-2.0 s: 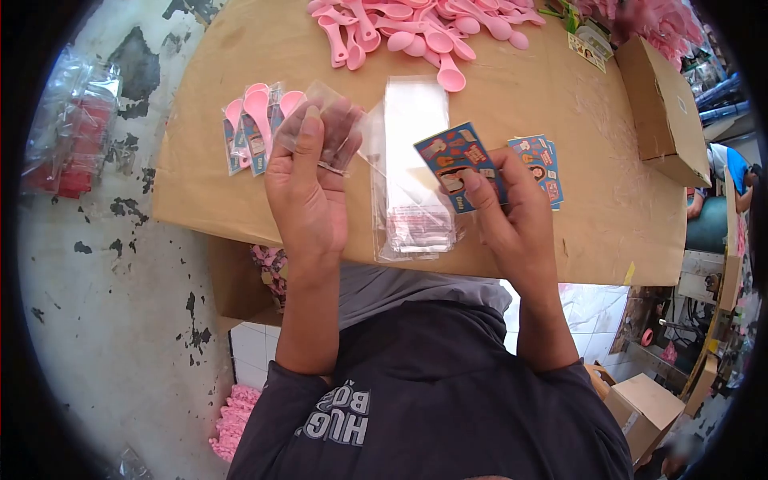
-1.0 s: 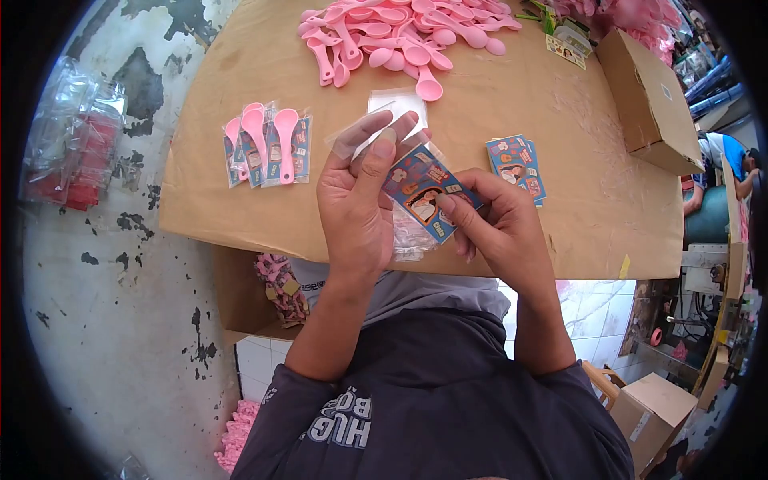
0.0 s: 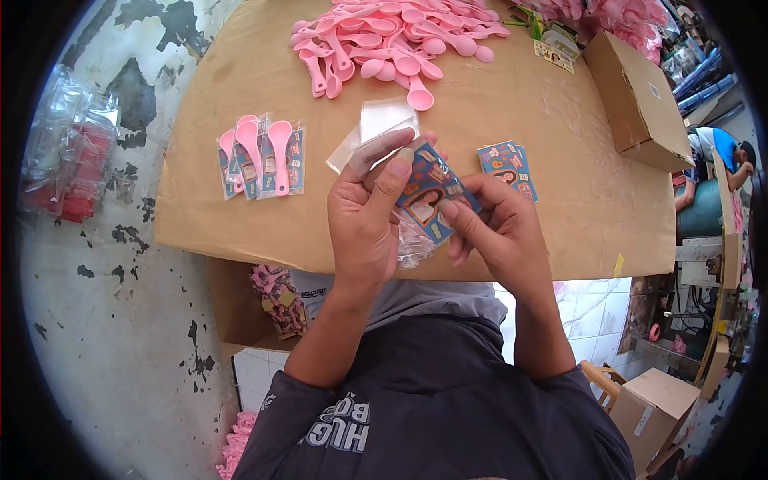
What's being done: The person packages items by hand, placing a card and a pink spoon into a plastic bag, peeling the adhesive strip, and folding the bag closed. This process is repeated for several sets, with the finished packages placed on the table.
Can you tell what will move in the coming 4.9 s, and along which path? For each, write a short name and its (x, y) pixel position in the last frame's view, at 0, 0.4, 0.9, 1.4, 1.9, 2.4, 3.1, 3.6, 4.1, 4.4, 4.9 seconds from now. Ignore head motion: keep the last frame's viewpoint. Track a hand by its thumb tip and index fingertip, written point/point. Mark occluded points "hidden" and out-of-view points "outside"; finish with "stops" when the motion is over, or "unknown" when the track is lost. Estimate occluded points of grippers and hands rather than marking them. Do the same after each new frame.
clear plastic bag: (391, 161) (403, 154) (423, 192) (394, 179) (391, 182) (301, 190) (307, 178) (287, 151) (288, 166) (296, 169) (308, 163)
blue illustrated card: (432, 192) (418, 170) (415, 187) (386, 177) (376, 172) (287, 184) (294, 175) (277, 150) (275, 163) (283, 166) (296, 160)
pink plastic spoon: hidden hidden hidden hidden hidden hidden hidden (484, 132) (534, 115) (532, 127) (547, 110)
left hand: (398, 156)/(405, 127) (423, 171)/(430, 141) (405, 153)/(375, 88) (376, 145)/(376, 86) (380, 147)/(398, 115) (264, 155)/(284, 131) (271, 151)/(289, 122) (227, 145)/(258, 108) (224, 153)/(258, 111) (237, 152)/(266, 115) (252, 145)/(281, 111)
right hand: (447, 202)/(441, 197) (457, 189)/(455, 177) (445, 198)/(438, 189) (427, 193)/(444, 183) (417, 195)/(447, 156) (473, 82)/(466, 68) (450, 27)/(452, 19) (532, 106)/(538, 105) (571, 101)/(576, 100) (564, 135)/(569, 132) (571, 133)/(574, 129)

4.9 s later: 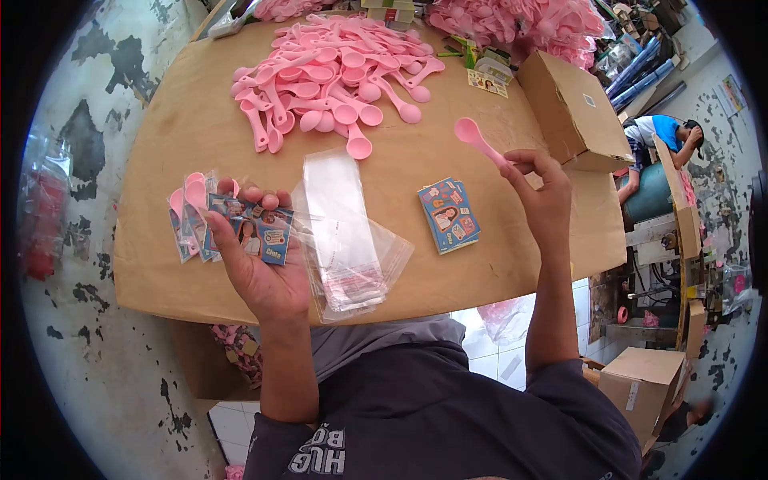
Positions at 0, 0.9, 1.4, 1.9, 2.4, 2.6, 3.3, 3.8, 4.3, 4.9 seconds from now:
clear plastic bag: (260, 230) (308, 233) (344, 233) (348, 227) (402, 245) (421, 229) (397, 231) (408, 237) stops
blue illustrated card: (248, 228) (279, 225) (334, 228) (332, 218) (389, 231) (422, 229) (395, 248) (406, 257) stops
pink plastic spoon: (482, 144) (348, 233) (322, 219) (320, 210) (377, 220) hidden hidden hidden hidden hidden
left hand: (207, 218)/(229, 178) (236, 211)/(271, 165) (303, 196)/(344, 166) (302, 177)/(346, 149) (350, 189)/(393, 173) (346, 185)/(371, 154) (401, 215)/(377, 155) (410, 235)/(399, 173) stops
right hand: (507, 163)/(510, 158) (407, 256)/(401, 234) (375, 253)/(394, 213) (511, 171)/(520, 134) (407, 238)/(383, 225) (427, 234)/(430, 182) (508, 193)/(503, 198) (431, 183)/(435, 161) (524, 152)/(529, 138) (434, 188)/(435, 169)

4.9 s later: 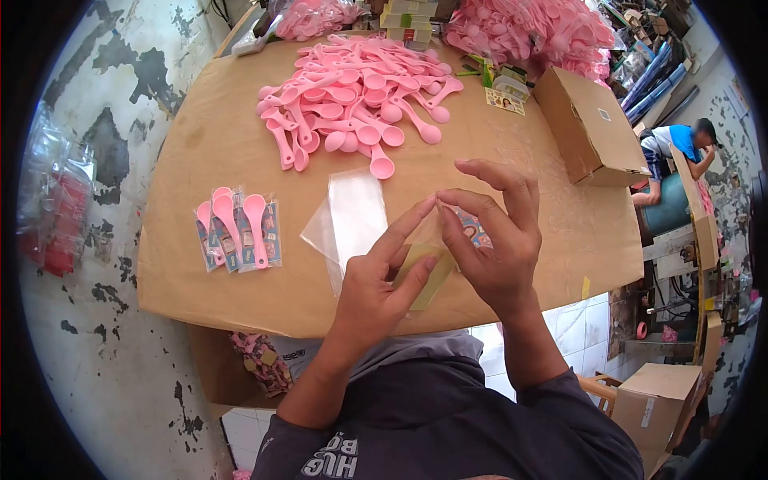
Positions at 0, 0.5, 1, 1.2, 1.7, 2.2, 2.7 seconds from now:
clear plastic bag: (425, 258) (438, 264) (412, 247) (414, 241) (428, 245) (434, 264) (465, 242)
blue illustrated card: (424, 276) (435, 276) (412, 256) (414, 250) (428, 250) (434, 264) (464, 242)
left hand: (430, 259)/(419, 199) (438, 267)/(431, 212) (414, 233)/(415, 209) (413, 229)/(415, 206) (402, 229)/(409, 208) (393, 244)/(400, 233) (412, 262)/(408, 224)
right hand: (452, 208)/(453, 190) (491, 202)/(496, 186) (560, 195)/(549, 209) (484, 214)/(472, 213) (459, 217)/(452, 210) (470, 227)/(459, 232) (457, 247)/(469, 211)

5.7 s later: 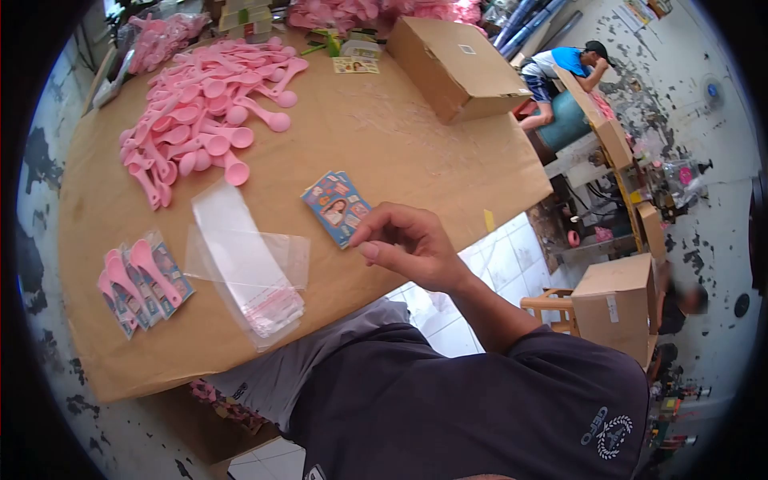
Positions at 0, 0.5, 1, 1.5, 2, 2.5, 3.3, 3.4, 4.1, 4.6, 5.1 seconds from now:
clear plastic bag: hidden hidden hidden (237, 261) (237, 261) (196, 242) (175, 260) (175, 259) (210, 253) (219, 246) (217, 243)
blue illustrated card: (337, 209) (337, 209) (337, 209) (337, 209) (337, 209) (337, 209) (337, 212) (343, 208) (278, 227) (260, 244) (233, 249)

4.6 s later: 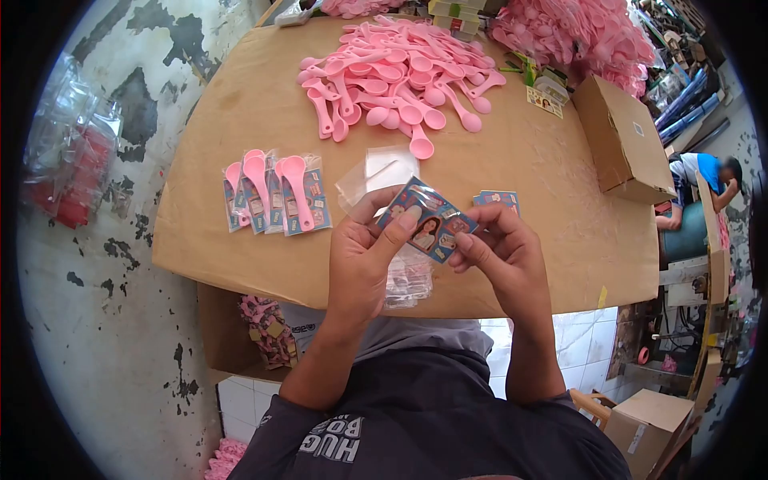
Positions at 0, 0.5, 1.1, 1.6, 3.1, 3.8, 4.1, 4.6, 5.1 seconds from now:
clear plastic bag: (396, 202) (397, 198) (397, 227) (312, 216) (352, 226) (406, 221) (473, 259) (429, 227) (445, 240)
blue illustrated card: (427, 220) (402, 211) (382, 219) (299, 209) (336, 212) (393, 207) (458, 257) (421, 241) (439, 260)
pink plastic spoon: (463, 113) (463, 113) (463, 113) (463, 113) (376, 226) (390, 191) (460, 245) hidden hidden
left hand: (407, 210)/(412, 188) (422, 207)/(406, 154) (385, 196)/(380, 142) (272, 175)/(290, 154) (285, 192)/(323, 152) (377, 163)/(417, 147) (385, 173)/(432, 160) (439, 217)/(434, 176) (456, 246)/(451, 176)
right hand: (464, 230)/(460, 220) (439, 220)/(434, 205) (413, 232)/(432, 211) (464, 147)/(465, 130) (430, 260)/(432, 235) (472, 229)/(460, 196) (475, 239)/(466, 210) (462, 218)/(488, 166) (479, 193)/(483, 170)

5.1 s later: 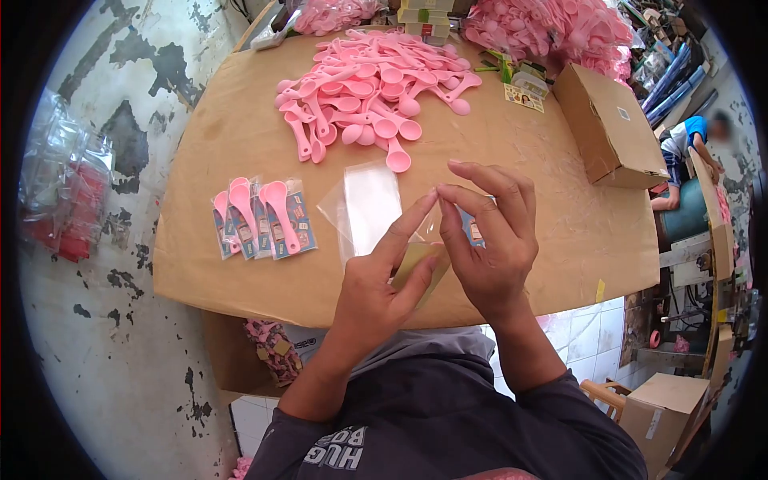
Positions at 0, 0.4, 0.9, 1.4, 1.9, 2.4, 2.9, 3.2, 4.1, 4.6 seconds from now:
clear plastic bag: (420, 254) (429, 252) (428, 247) (431, 259) (408, 257) (428, 277) (446, 297) (441, 300) (436, 275) (280, 208)
blue illustrated card: (419, 274) (425, 268) (425, 265) (430, 274) (408, 265) (428, 282) (445, 298) (441, 300) (436, 275) (280, 211)
left hand: (432, 259)/(420, 190) (435, 251)/(420, 194) (438, 252)/(424, 187) (438, 264)/(425, 200) (412, 246)/(411, 221) (414, 262)/(417, 237) (409, 284)/(417, 275) (417, 282)/(407, 266) (420, 292)/(424, 255) (238, 241)/(242, 211)
right hand: (450, 204)/(449, 182) (563, 171)/(567, 165) (457, 198)/(457, 173) (482, 190)/(486, 177) (493, 227)/(484, 220) (459, 257)/(451, 247) (484, 268)/(474, 273) (471, 279)/(468, 274) (444, 288)/(455, 234) (453, 248)/(455, 231)

